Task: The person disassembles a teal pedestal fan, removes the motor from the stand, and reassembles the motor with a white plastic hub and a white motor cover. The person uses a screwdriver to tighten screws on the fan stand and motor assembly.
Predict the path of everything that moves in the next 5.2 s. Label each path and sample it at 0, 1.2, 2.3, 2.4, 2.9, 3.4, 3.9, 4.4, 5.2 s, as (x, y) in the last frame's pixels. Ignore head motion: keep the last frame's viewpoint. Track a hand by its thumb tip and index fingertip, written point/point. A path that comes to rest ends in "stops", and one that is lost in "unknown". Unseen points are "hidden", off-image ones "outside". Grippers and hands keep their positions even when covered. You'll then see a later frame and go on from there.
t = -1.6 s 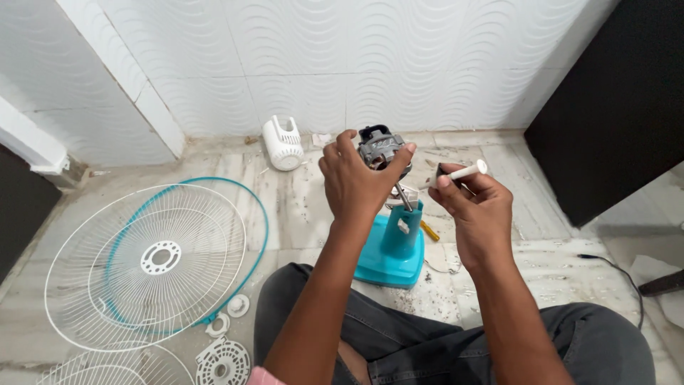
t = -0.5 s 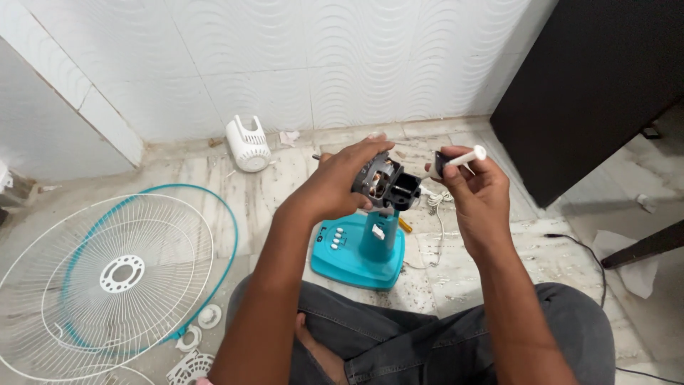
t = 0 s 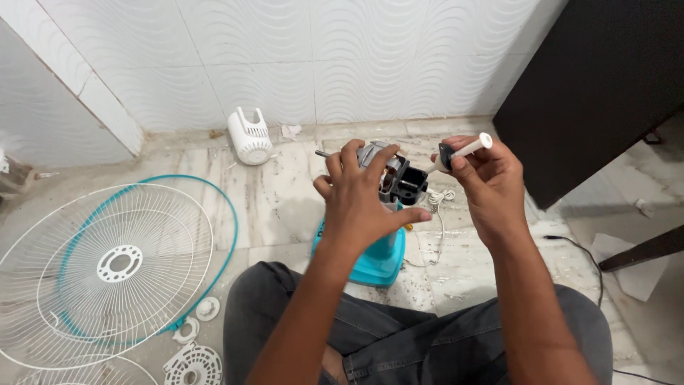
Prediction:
grey metal fan motor: (383, 169) (379, 166) (377, 160) (377, 159) (374, 157) (373, 162) (375, 159) stops
black gearbox cover with white knob: (453, 155) (412, 178) (408, 181) (408, 181) (398, 184) stops
left hand: (429, 224)/(394, 153) (386, 206)/(400, 157) (415, 205)/(392, 186) (415, 206)/(391, 183) (397, 205)/(382, 182) (395, 208)/(381, 188) (400, 207)/(385, 189) (398, 201)/(376, 180) (402, 205)/(379, 182)
right hand: (453, 157)/(452, 148) (410, 188)/(406, 181) (425, 182)/(422, 162) (425, 181)/(420, 165) (420, 189)/(414, 175) (432, 184)/(430, 169) (444, 205)/(442, 202) (450, 210)/(451, 207) (458, 210)/(454, 208)

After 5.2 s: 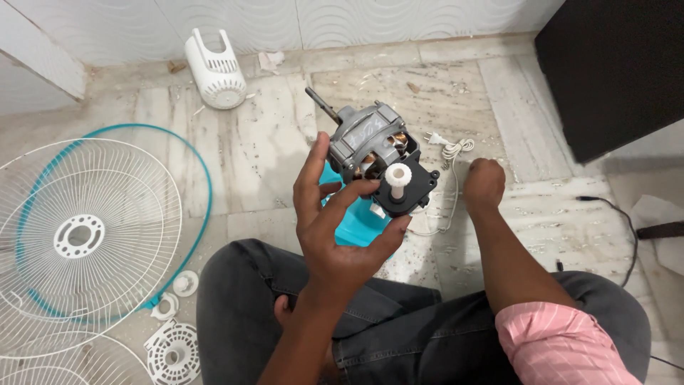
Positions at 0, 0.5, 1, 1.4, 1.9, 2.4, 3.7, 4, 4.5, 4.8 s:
small silver screw: hidden (466, 125) (438, 176) (434, 183) (433, 187) (434, 192) (441, 180) (437, 180) (434, 180) (437, 185)
left hand: (407, 218)/(374, 185) (399, 219)/(372, 188) (402, 228)/(375, 197) (403, 227)/(376, 197) (405, 227)/(378, 199) (405, 226)/(377, 198) (417, 217)/(376, 190) (415, 214)/(374, 190) (410, 216)/(372, 190) (411, 222)/(374, 195)
right hand: (478, 172)/(473, 170) (467, 129)/(464, 126) (443, 180)/(443, 174) (439, 184)/(437, 181) (444, 186)/(434, 183) (457, 176)/(450, 171) (462, 156)/(463, 153) (459, 158)/(461, 148) (466, 184)/(464, 184) (465, 159)/(471, 152)

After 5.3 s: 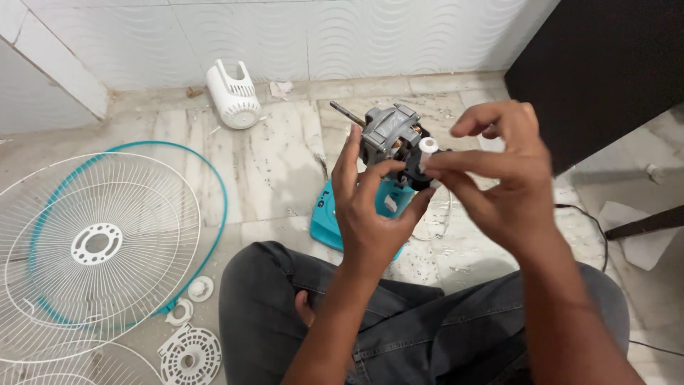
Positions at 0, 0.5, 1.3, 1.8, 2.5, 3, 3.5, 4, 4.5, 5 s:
grey metal fan motor: (390, 132) (390, 133) (393, 133) (396, 131) (401, 139) (407, 151) (405, 147) stops
black gearbox cover with white knob: (425, 158) (429, 156) (426, 161) (430, 161) (427, 161) (439, 168) (435, 164) stops
yellow screwdriver: hidden hidden hidden hidden (462, 144) (536, 122) (507, 124) (505, 125) (500, 127) (495, 134)
small silver screw: hidden hidden (446, 155) (450, 155) (449, 158) (459, 163) (454, 160) stops
small silver screw: (424, 167) (402, 166) (407, 166) (411, 167) hidden hidden hidden hidden hidden hidden
left hand: (431, 189)/(401, 168) (426, 190)/(399, 167) (428, 191)/(403, 166) (430, 190)/(406, 164) (461, 178)/(422, 132) (463, 190)/(460, 127) (459, 193)/(449, 164) (457, 187)/(447, 161) (458, 190)/(447, 160) (456, 189)/(445, 154)
right hand: (432, 169)/(429, 158) (416, 177)/(408, 165) (508, 138)/(500, 132) (407, 194)/(401, 182) (474, 133)/(479, 127) (553, 98)/(581, 85) (506, 114)/(537, 93) (500, 119)/(532, 95) (504, 120)/(506, 84) (501, 119)/(495, 85)

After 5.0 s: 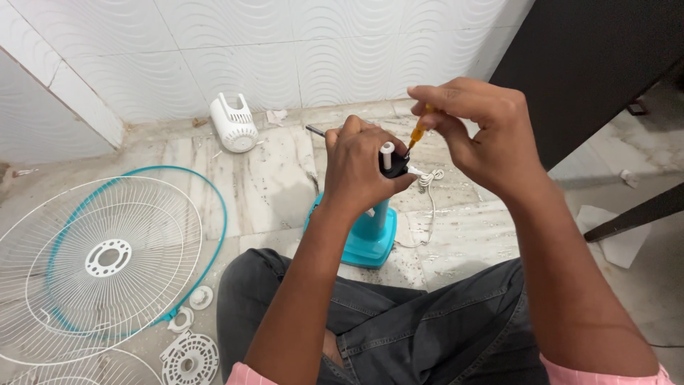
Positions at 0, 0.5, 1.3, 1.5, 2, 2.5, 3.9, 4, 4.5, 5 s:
right hand: (424, 116)/(414, 91) (418, 112)/(425, 90) (411, 116)/(424, 97) (414, 102)/(418, 83) (422, 95)/(418, 73) (411, 106)/(410, 76) (404, 112)/(413, 96) (400, 109)/(414, 93) (405, 117)/(398, 92) (405, 111)/(404, 90)

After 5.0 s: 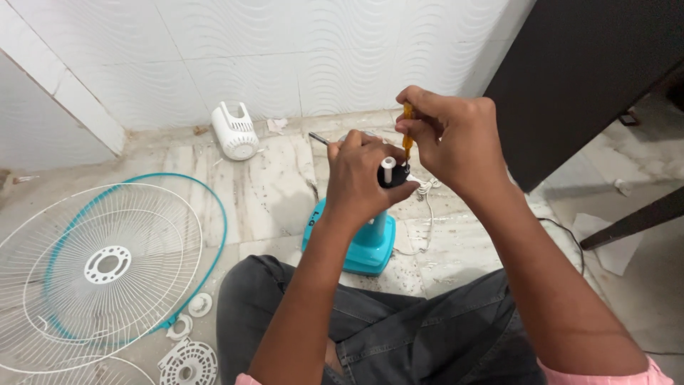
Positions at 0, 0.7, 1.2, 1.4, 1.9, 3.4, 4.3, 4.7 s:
yellow screwdriver: (407, 136) (417, 128) (387, 144) (389, 143) (381, 144) (382, 138) (373, 139) (372, 139)
left hand: (417, 190)/(402, 160) (406, 192)/(373, 176) (405, 193)/(372, 179) (406, 191)/(373, 178) (407, 192)/(373, 179) (382, 147)/(385, 139) (378, 150)/(378, 135) (389, 150)/(379, 141)
right hand: (403, 118)/(402, 98) (419, 114)/(428, 94) (388, 145)/(383, 118) (390, 133)/(378, 111) (378, 134)/(363, 108) (373, 124)/(369, 104) (365, 123)/(369, 108) (362, 123)/(355, 100)

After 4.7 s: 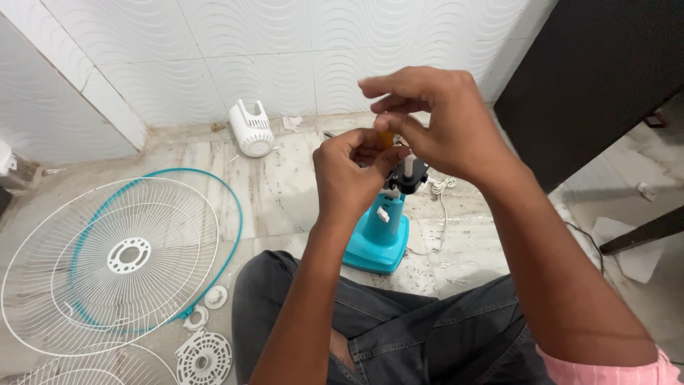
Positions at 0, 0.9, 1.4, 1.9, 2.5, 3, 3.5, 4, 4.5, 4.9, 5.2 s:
grey metal fan motor: (377, 159) (385, 155) (385, 153) stops
black gearbox cover with white knob: (408, 171) (421, 156) (420, 156) (420, 153) (418, 155) stops
yellow screwdriver: (387, 138) (404, 131) (415, 127) (413, 134) (405, 136) (408, 130) (409, 109) (410, 130) (413, 128) (411, 128) (416, 117)
left hand: (404, 150)/(394, 140) (414, 184)/(404, 128) (412, 185)/(407, 155) (401, 161)/(403, 158) (405, 162)/(402, 151) (401, 161)/(401, 156) stops
right hand: (377, 122)/(371, 99) (400, 111)/(384, 98) (397, 107)/(423, 96) (407, 111)/(397, 96) (395, 118)/(386, 93) (396, 115)/(413, 102) (395, 111)/(420, 101) (405, 117)/(399, 101) (399, 121)/(412, 106) (397, 117)/(415, 108) (399, 105)/(427, 112)

